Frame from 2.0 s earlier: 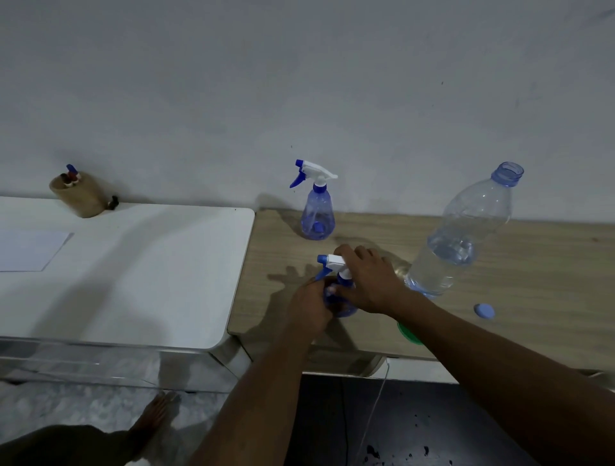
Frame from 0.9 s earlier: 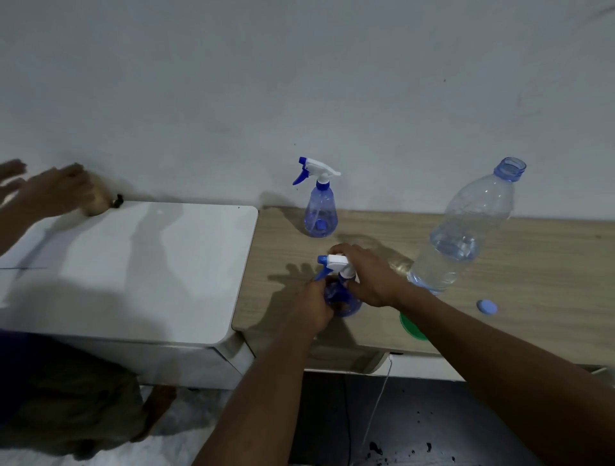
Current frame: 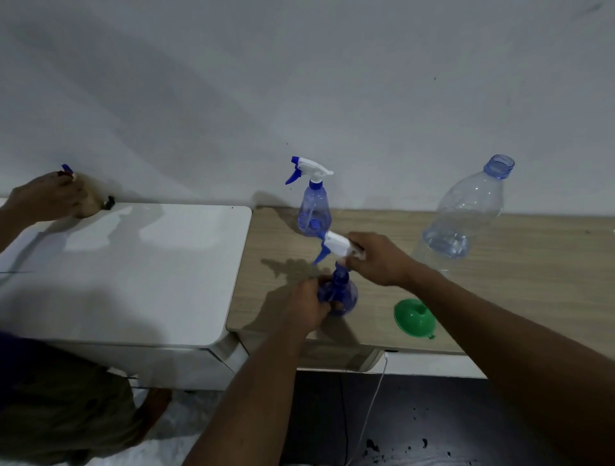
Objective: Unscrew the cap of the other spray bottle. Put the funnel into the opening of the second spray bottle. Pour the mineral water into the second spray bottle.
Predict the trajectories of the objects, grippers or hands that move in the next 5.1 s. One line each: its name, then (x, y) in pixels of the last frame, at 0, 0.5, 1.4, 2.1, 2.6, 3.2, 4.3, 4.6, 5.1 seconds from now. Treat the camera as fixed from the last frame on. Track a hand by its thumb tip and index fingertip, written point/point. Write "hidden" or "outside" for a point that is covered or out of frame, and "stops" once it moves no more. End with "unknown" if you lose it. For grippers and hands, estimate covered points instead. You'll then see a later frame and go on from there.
white spray nozzle with light blue trigger: (337, 245) (385, 189) (366, 268) (387, 279) stops
green funnel: (415, 317) (415, 317) (415, 317) (410, 318) (392, 286) (346, 245) (348, 262) stops
clear mineral water bottle: (459, 221) (459, 221) (459, 221) (459, 221) (459, 221) (459, 221) (459, 221) (458, 226) (442, 239)
right hand: (343, 261)/(344, 252) (381, 201)/(385, 198) (368, 276)/(374, 273) (408, 322)/(404, 299) (382, 286)/(381, 259) (343, 259)/(364, 243) (434, 234)/(486, 230) (428, 221)/(459, 211) (415, 243)/(438, 218)

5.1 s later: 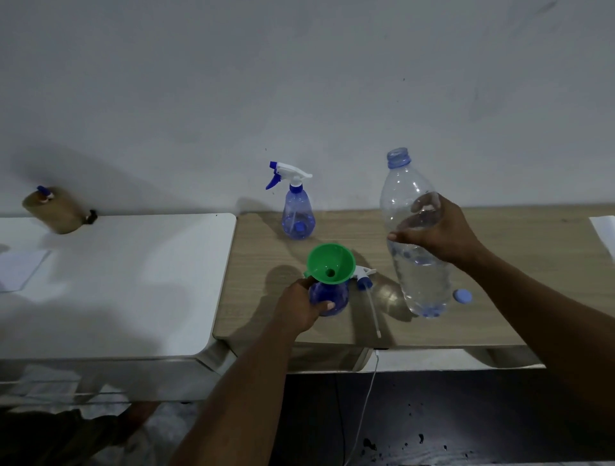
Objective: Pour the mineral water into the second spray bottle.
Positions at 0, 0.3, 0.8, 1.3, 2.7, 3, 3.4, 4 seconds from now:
clear mineral water bottle: (416, 235) (427, 256) (426, 273) (432, 276) (430, 276) (430, 275) (429, 274) (426, 231)
right hand: (392, 241)/(414, 215) (396, 268)/(401, 229) (399, 286)/(400, 244) (407, 289)/(403, 246) (413, 289)/(405, 248) (413, 288)/(405, 245) (405, 288)/(404, 245) (401, 233)/(435, 214)

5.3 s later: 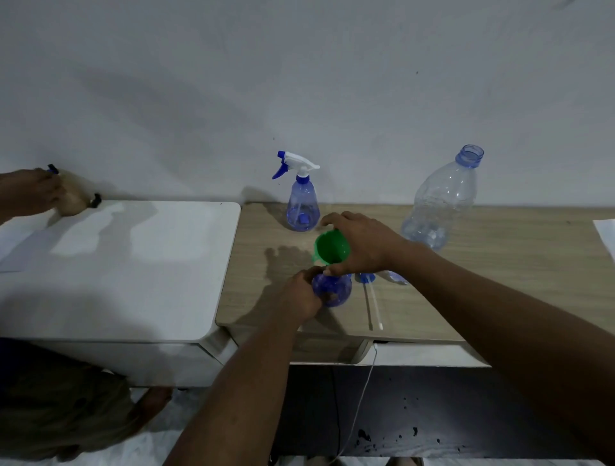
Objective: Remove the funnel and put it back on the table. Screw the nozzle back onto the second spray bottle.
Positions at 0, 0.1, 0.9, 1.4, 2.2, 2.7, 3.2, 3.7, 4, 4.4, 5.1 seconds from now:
white spray nozzle with light blue trigger: (365, 277) (365, 277) (365, 277) (365, 277) (365, 277) (365, 277) (347, 251) (353, 215) (363, 171) (333, 175) (307, 243)
green funnel: (332, 247) (333, 245) (356, 260) (388, 271) (390, 298) (380, 301) stops
right hand: (326, 272)/(323, 220) (326, 271)/(324, 218) (353, 254)/(361, 245) (384, 277)/(401, 275) (383, 310)/(408, 299) (361, 259)/(369, 249) (349, 270)/(363, 261) (354, 232)/(365, 228) (351, 188)/(365, 184) (333, 199)/(348, 191) (323, 269)/(323, 250)

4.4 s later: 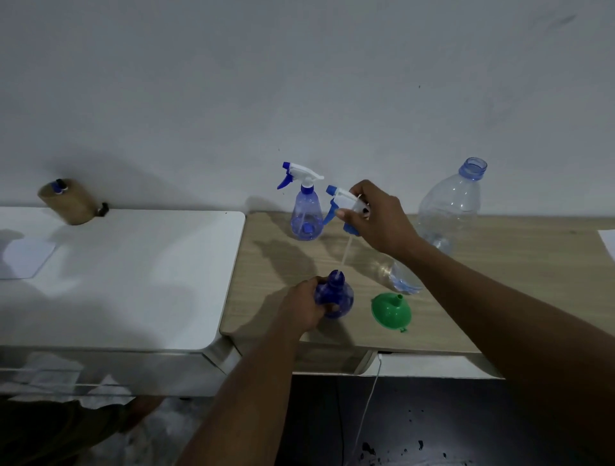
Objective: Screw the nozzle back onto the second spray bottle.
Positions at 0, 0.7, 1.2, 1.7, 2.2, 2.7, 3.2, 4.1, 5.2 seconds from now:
round dark blue spray bottle: (334, 296) (335, 302) (333, 302) (332, 302) (333, 302) (336, 304) (358, 358) (370, 369) (352, 226)
white spray nozzle with light blue trigger: (347, 201) (322, 261) (324, 259) (326, 257) (326, 258) (335, 258) (349, 289) (356, 293) (349, 177)
left hand: (336, 308)/(330, 282) (336, 309)/(332, 285) (331, 308)/(329, 289) (332, 309)/(329, 289) (333, 310)/(331, 287) (338, 310)/(333, 288) (357, 354)/(349, 342) (366, 360)/(352, 348) (357, 245)/(348, 222)
right hand: (338, 210)/(353, 202) (328, 279)/(328, 259) (327, 284)/(332, 262) (322, 284)/(333, 260) (326, 281)/(335, 261) (329, 278)/(341, 266) (341, 291)/(340, 286) (348, 293)/(340, 293) (352, 186)/(355, 179)

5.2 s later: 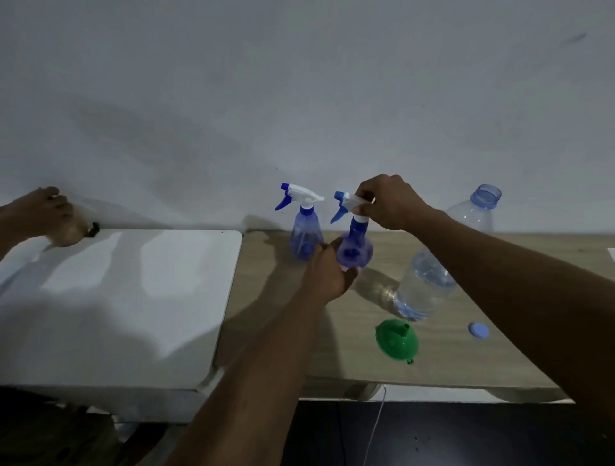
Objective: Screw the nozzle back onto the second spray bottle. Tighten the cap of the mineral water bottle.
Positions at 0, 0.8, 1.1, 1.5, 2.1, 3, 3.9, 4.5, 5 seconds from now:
clear mineral water bottle: (442, 261) (442, 261) (442, 261) (442, 261) (438, 255) (470, 261) stops
light blue bottle cap: (479, 330) hidden hidden hidden (485, 329) hidden (545, 199) (547, 196) (542, 199)
left hand: (361, 271)/(350, 245) (365, 276)/(348, 244) (375, 273)/(355, 240) (395, 319)/(389, 289) (470, 290)/(432, 250) (516, 298)/(464, 253) (521, 295)/(466, 254) (524, 294)/(469, 258) (531, 292)/(471, 257)
right hand: (355, 209)/(358, 202) (358, 217)/(353, 208) (366, 214)/(366, 193) (397, 271)/(390, 269) (486, 332)/(478, 319) (494, 333)/(482, 326) (545, 201)/(530, 186) (537, 197)/(556, 189) (533, 201)/(549, 195)

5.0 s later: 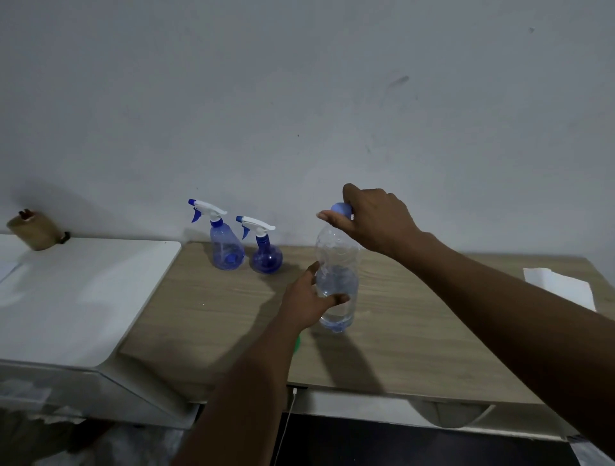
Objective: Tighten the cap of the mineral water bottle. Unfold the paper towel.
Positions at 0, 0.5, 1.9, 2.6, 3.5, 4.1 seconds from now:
green funnel: (297, 342) (297, 342) (300, 292) (310, 264) stops
clear mineral water bottle: (338, 269) (338, 271) (346, 240) (354, 210) stops
light blue bottle cap: (341, 210) (341, 212) (356, 177) (362, 158) stops
left hand: (356, 294)/(330, 265) (353, 295)/(328, 265) (291, 281)/(292, 275) (301, 249)/(304, 247) (396, 285)/(396, 273) (560, 311)/(530, 306)
right hand: (324, 212)/(352, 208) (322, 207)/(342, 208) (335, 182)/(352, 182) (344, 162)/(358, 162) (505, 309)/(512, 316) outside/(614, 297)

